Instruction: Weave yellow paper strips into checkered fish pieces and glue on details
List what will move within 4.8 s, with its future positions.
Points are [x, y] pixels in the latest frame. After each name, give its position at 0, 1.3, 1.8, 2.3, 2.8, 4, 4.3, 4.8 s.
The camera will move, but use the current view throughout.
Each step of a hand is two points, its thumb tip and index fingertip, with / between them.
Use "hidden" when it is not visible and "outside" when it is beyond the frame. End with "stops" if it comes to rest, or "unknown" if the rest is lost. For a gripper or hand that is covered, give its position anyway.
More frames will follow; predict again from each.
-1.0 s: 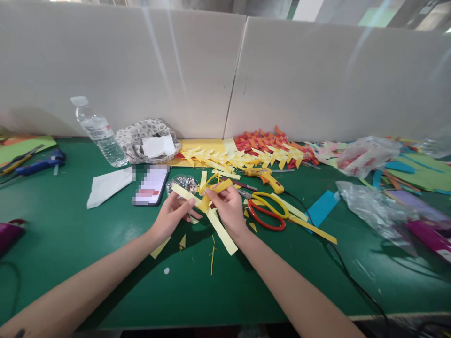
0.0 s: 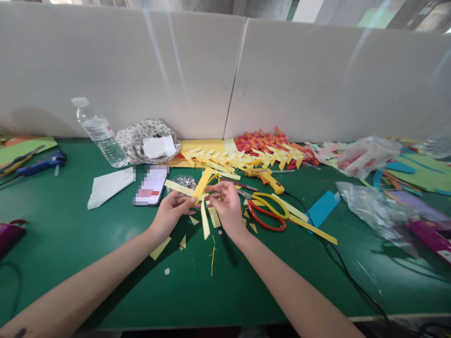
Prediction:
interlocked golden and pale yellow paper strips: [198, 192] [198, 198] [200, 197] [198, 197] [198, 191] [201, 197] [207, 216] [198, 192]
pale yellow folded paper strip: [215, 218] [215, 218] [215, 218] [215, 218] [215, 218] [215, 218] [211, 228] [200, 214]
left hand: [197, 198]/[191, 197] [197, 202]/[192, 197] [198, 198]/[198, 199] [195, 197]/[194, 198] [197, 200]/[194, 195] [196, 202]/[193, 201] [203, 216]/[205, 211] [193, 197]/[193, 193]
right hand: [209, 197]/[215, 188] [200, 198]/[204, 192] [206, 193]/[208, 191] [203, 197]/[200, 191] [207, 193]/[206, 188] [207, 191]/[207, 195] [199, 197]/[198, 198] [206, 198]/[208, 178]

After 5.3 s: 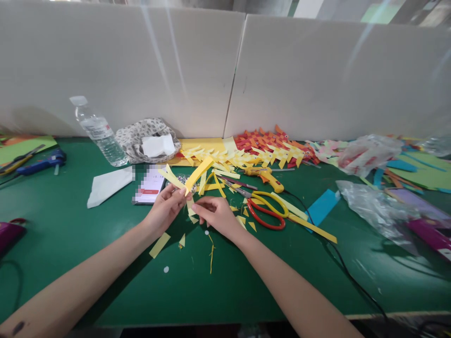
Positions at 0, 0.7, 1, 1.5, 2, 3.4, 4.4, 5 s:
interlocked golden and pale yellow paper strips: [190, 182] [195, 185] [196, 186] [197, 187] [201, 192] [208, 215] [206, 224] [206, 222]
pale yellow folded paper strip: [192, 207] [224, 168] [225, 168] [211, 181] [195, 176] [206, 194] [206, 200] [205, 199]
left hand: [187, 190]/[185, 188] [189, 191]/[188, 190] [190, 192]/[188, 189] [191, 193]/[189, 189] [194, 196]/[193, 194] [201, 214]/[199, 211] [203, 228]/[205, 216] [203, 223]/[200, 218]
right hand: [191, 206]/[192, 211] [219, 179]/[219, 181] [222, 179]/[222, 182] [210, 185]/[212, 191] [203, 195]/[209, 191] [206, 210]/[206, 205] [204, 218]/[203, 208] [204, 215]/[206, 205]

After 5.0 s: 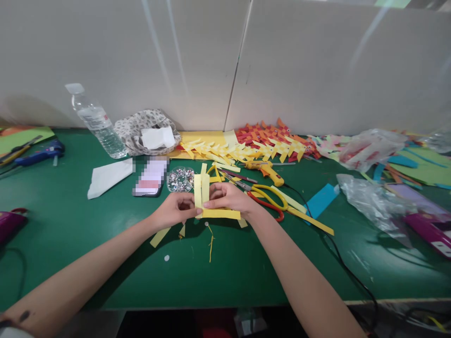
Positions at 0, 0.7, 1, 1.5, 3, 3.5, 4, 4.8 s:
interlocked golden and pale yellow paper strips: [206, 213] [200, 205] [200, 200] [191, 183] [188, 179] [187, 178] [188, 178] [194, 187]
pale yellow folded paper strip: [206, 191] [205, 192] [206, 187] [181, 167] [177, 166] [177, 166] [178, 167] [188, 171]
pale yellow folded paper strip: [204, 169] [204, 169] [204, 169] [204, 169] [201, 181] [197, 178] [190, 194] [193, 194]
left hand: [203, 214]/[200, 210] [202, 210]/[197, 209] [203, 212]/[199, 205] [192, 186]/[188, 186] [188, 181]/[186, 179] [187, 182]/[188, 177] [187, 183]/[187, 180] [194, 191]/[195, 184]
right hand: [204, 207]/[206, 197] [209, 215]/[204, 199] [207, 212]/[204, 197] [221, 174]/[222, 167] [210, 190]/[206, 194] [206, 185]/[220, 184] [196, 204]/[199, 197] [202, 191]/[200, 186]

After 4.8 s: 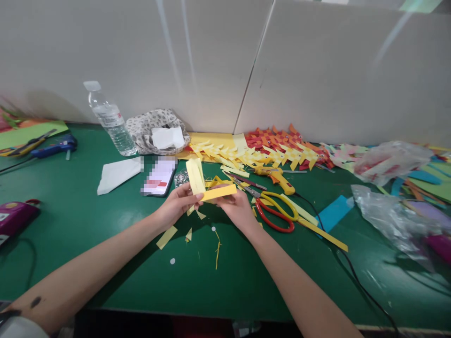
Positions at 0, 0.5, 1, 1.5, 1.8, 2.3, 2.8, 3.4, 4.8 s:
interlocked golden and pale yellow paper strips: [204, 192] [196, 183] [195, 183] [195, 183] [196, 183] [196, 182] [198, 184] [199, 186] [195, 183]
pale yellow folded paper strip: [199, 175] [188, 169] [187, 169] [188, 170] [188, 170] [189, 170] [191, 171] [194, 174] [188, 170]
pale yellow folded paper strip: [204, 200] [208, 191] [234, 164] [228, 163] [228, 163] [227, 162] [227, 163] [228, 164] [219, 173]
left hand: [203, 195]/[205, 188] [198, 186]/[198, 181] [198, 187]/[194, 184] [200, 187]/[195, 183] [199, 187]/[195, 183] [200, 187]/[196, 182] [201, 188]/[197, 183] [203, 191]/[199, 185] [199, 186]/[195, 180]
right hand: [211, 195]/[209, 190] [215, 191]/[219, 189] [238, 176]/[245, 176] [233, 178]/[241, 177] [233, 178]/[241, 178] [232, 178]/[240, 178] [234, 178]/[241, 178] [238, 177]/[244, 175] [233, 180]/[240, 175]

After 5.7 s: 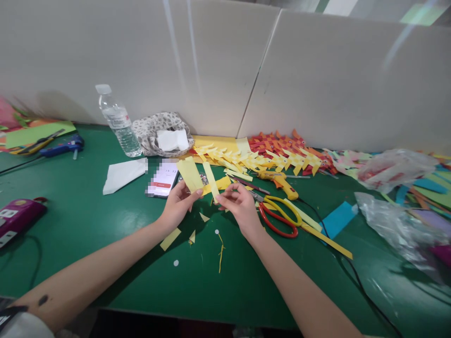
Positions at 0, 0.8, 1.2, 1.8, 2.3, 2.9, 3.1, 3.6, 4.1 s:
interlocked golden and pale yellow paper strips: [199, 186] [207, 194] stops
pale yellow folded paper strip: [195, 174] [210, 186] [211, 187] [210, 187] stops
pale yellow folded paper strip: [211, 181] [220, 193] [220, 191] [220, 190] [219, 190] [218, 188] stops
left hand: [204, 190]/[200, 184] [213, 204]/[212, 194] [215, 207]/[214, 198] [214, 207]/[213, 198] [215, 207]/[214, 198] [212, 203]/[214, 197] [211, 201]/[212, 195] [213, 207]/[212, 197] [212, 205]/[211, 194]
right hand: [216, 195]/[229, 192] [217, 201]/[231, 193] [217, 199]/[231, 194] [216, 204]/[228, 196] [215, 202]/[227, 196] [214, 204]/[227, 196] [213, 205]/[225, 197] [214, 205]/[225, 197] [215, 200]/[226, 197]

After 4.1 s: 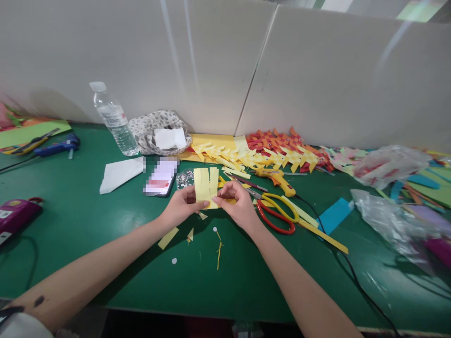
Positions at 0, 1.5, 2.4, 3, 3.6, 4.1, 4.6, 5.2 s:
interlocked golden and pale yellow paper strips: [205, 191] [198, 194] [213, 189] [215, 192] stops
pale yellow folded paper strip: [205, 184] [200, 191] [215, 184] [217, 186] stops
pale yellow folded paper strip: [214, 184] [207, 191] [220, 186] [223, 188] stops
left hand: [210, 202]/[209, 192] [206, 193]/[206, 187] [208, 196]/[206, 194] [209, 198]/[206, 199] [210, 202]/[204, 197] [211, 205]/[203, 200] stops
right hand: [212, 198]/[224, 194] [206, 210]/[211, 197] [214, 197]/[222, 184] stops

